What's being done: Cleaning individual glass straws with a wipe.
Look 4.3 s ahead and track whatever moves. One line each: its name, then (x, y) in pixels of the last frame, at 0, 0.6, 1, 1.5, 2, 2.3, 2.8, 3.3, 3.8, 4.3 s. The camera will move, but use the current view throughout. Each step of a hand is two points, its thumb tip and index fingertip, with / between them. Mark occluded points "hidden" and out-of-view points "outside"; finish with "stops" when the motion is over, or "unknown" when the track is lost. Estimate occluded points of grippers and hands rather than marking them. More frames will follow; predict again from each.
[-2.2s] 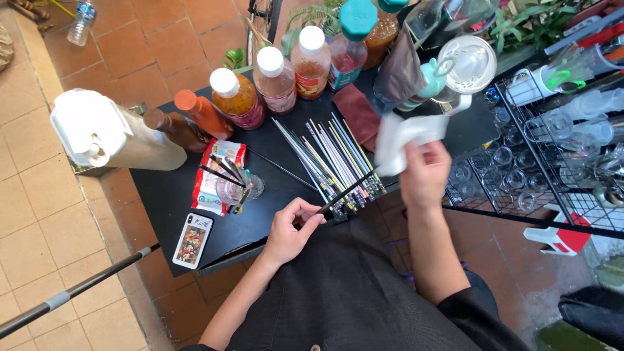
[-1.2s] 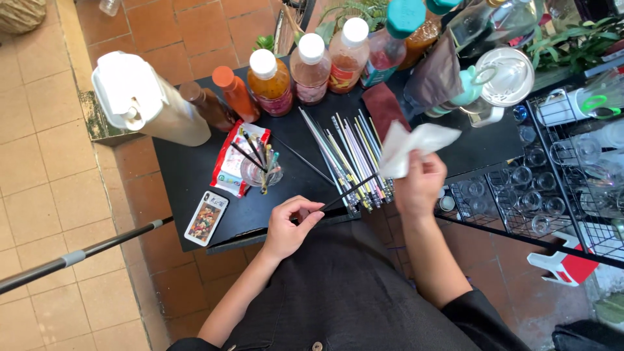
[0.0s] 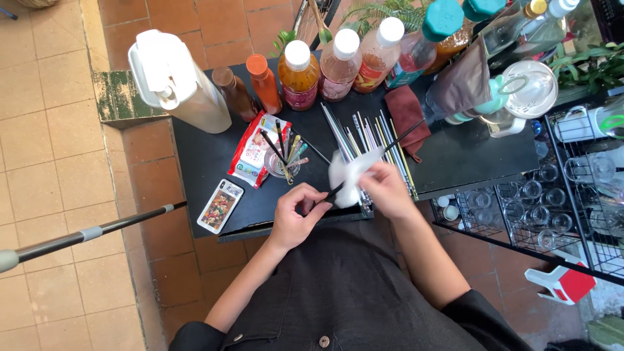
white wipe: (350, 174) (361, 172) (395, 141) (361, 165) (412, 135) (425, 134) (426, 127) (343, 171) (405, 144) (300, 199)
black glass straw: (375, 156) (364, 170) (349, 178) (353, 175) (374, 167) (384, 168) (378, 165) (353, 166) (344, 175) (337, 179)
left hand: (328, 205)/(323, 200) (308, 203)/(317, 196) (302, 213)/(304, 202) (309, 211)/(312, 201) (327, 207)/(330, 197) (336, 207)/(339, 197) (330, 198)/(337, 191) (321, 202)/(325, 196) (288, 205)/(296, 195) (269, 213)/(273, 206)
right hand: (354, 184)/(348, 178) (364, 176)/(360, 178) (391, 146)/(388, 135) (366, 166)/(361, 170) (416, 138)/(416, 129) (425, 137)/(423, 126) (428, 128)/(428, 122) (354, 172)/(350, 165) (409, 140)/(406, 132) (305, 198)/(302, 194)

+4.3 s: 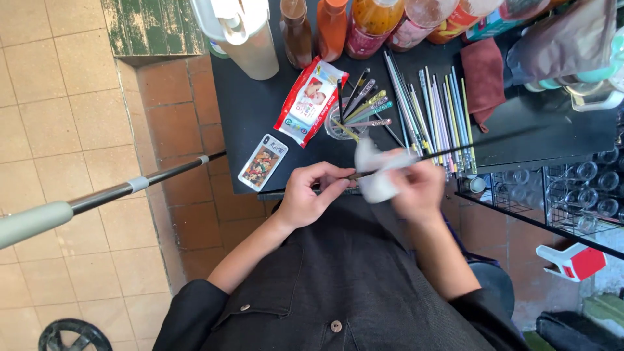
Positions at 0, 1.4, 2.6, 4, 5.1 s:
white wipe: (378, 171) (531, 101) (527, 115) (448, 136) (523, 128)
black glass straw: (434, 154) (465, 140) (340, 137) hidden hidden
black glass straw: (386, 127) (386, 127) (386, 127) (469, 115) (463, 150)
left hand: (346, 184)/(350, 177) (399, 172)/(401, 164) (315, 148)/(305, 141) (451, 174)/(440, 172) (399, 174)/(402, 167)
right hand: (385, 170)/(380, 165) (520, 110)/(521, 99) (535, 120)/(527, 102) (453, 136)/(440, 131) (524, 127)/(522, 117)

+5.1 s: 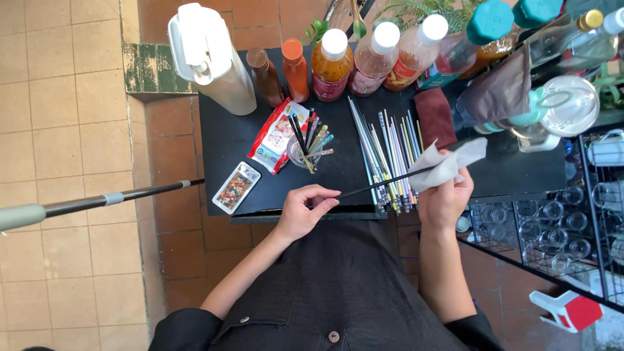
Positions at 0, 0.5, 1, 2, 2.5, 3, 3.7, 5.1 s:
white wipe: (444, 164) (373, 184) (483, 176) (519, 149) (512, 145) (464, 156) (388, 166) (373, 172)
black glass straw: (388, 181) (404, 176) (416, 185) (455, 169) (456, 171) (427, 169) (392, 160) (395, 155)
left hand: (335, 202)/(339, 196) (339, 197)/(341, 190) (355, 195)/(363, 190) (410, 186)/(413, 181) (429, 189)/(426, 182) (392, 183)/(395, 179) (332, 184)/(339, 182) (347, 189)/(351, 184)
right hand: (444, 163)/(442, 153) (382, 186)/(377, 184) (490, 174)/(484, 167) (525, 148)/(528, 135) (519, 141)/(514, 135) (464, 153)/(459, 152) (387, 164)/(380, 160) (378, 170)/(371, 168)

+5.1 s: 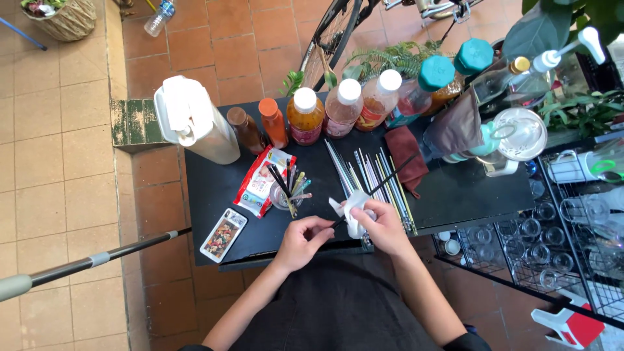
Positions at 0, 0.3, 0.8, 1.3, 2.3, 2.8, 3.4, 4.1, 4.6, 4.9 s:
white wipe: (353, 211) (426, 176) (339, 211) (438, 184) (370, 209) (416, 182) (414, 192) (404, 192) (375, 209) (393, 186)
black glass straw: (372, 192) (372, 205) (355, 212) (381, 206) (386, 187) (366, 206) (351, 219) (354, 215) (369, 203) (373, 194)
left hand: (330, 229)/(334, 224) (331, 236)/(332, 231) (338, 239)/(330, 237) (342, 227)/(336, 225) (359, 224)/(355, 222) (329, 229)/(331, 223) (318, 241)/(317, 231) (313, 240)/(315, 235) (319, 229)/(322, 223) (329, 226)/(331, 220)
right hand: (357, 209)/(351, 207) (427, 173)/(422, 169) (342, 217)/(338, 216) (439, 178)/(437, 170) (376, 205)/(370, 201) (417, 174)/(410, 175) (416, 182)/(411, 179) (402, 184)/(399, 179) (374, 201)/(370, 199) (390, 183)/(387, 180)

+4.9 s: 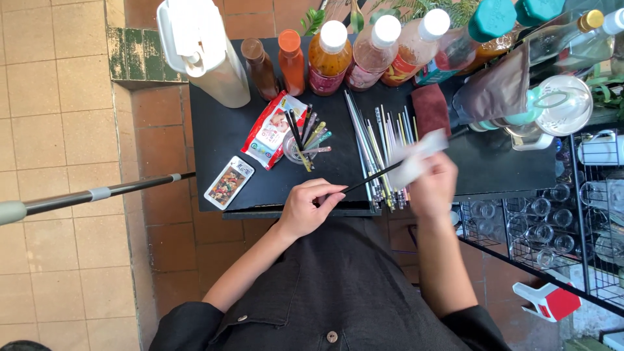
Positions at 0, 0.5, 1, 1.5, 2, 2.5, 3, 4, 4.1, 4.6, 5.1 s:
white wipe: (414, 159) (402, 165) (441, 141) (349, 179) (391, 168) (391, 171) (331, 197) (384, 169) (427, 147) (389, 173) (437, 141)
black glass straw: (395, 166) (385, 171) (383, 172) (371, 160) (326, 187) (317, 184) (376, 183) (400, 157) (383, 162) (392, 164) (368, 171)
left hand: (341, 195)/(344, 189) (346, 198)/(349, 192) (341, 203)/(339, 194) (323, 202)/(322, 192) (277, 208)/(278, 200) (259, 202)/(264, 197) (301, 198)/(309, 201) (344, 190)/(341, 180) (337, 186)/(333, 177) (338, 189)/(339, 183) (317, 197)/(318, 192)
right hand: (413, 156)/(409, 152) (399, 161)/(395, 157) (441, 136)/(437, 126) (356, 174)/(347, 170) (396, 165)/(388, 152) (387, 165)/(384, 161) (333, 195)/(331, 187) (377, 170)/(374, 159) (416, 144)/(414, 134) (387, 167)/(384, 161) (433, 133)/(431, 130)

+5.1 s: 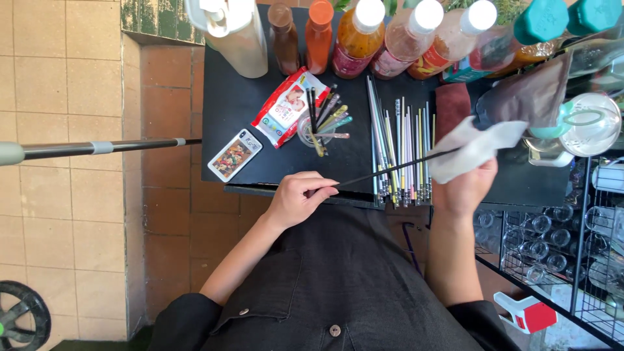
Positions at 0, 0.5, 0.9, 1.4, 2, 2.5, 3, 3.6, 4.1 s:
white wipe: (470, 148) (358, 181) (440, 142) (452, 154) (471, 162) (483, 170) (466, 171) (405, 163) (472, 134)
black glass straw: (392, 170) (375, 172) (318, 164) (255, 139) hidden hidden hidden hidden hidden
black glass straw: hidden hidden hidden hidden hidden hidden (379, 151) (407, 167) (405, 160)
left hand: (335, 190)/(335, 185) (308, 191)/(299, 182) (258, 176)/(256, 169) (243, 150)/(234, 142) (314, 148)/(310, 134) (391, 158)/(381, 158) (377, 160)/(366, 160) (389, 192)/(387, 183) (343, 187)/(344, 187)
right hand: (467, 139)/(466, 135) (364, 170)/(357, 162) (444, 141)/(437, 132) (461, 149)/(455, 141) (478, 159)/(472, 152) (490, 168)/(484, 156) (472, 168)/(461, 160) (406, 157)/(396, 147) (481, 127)/(478, 114)

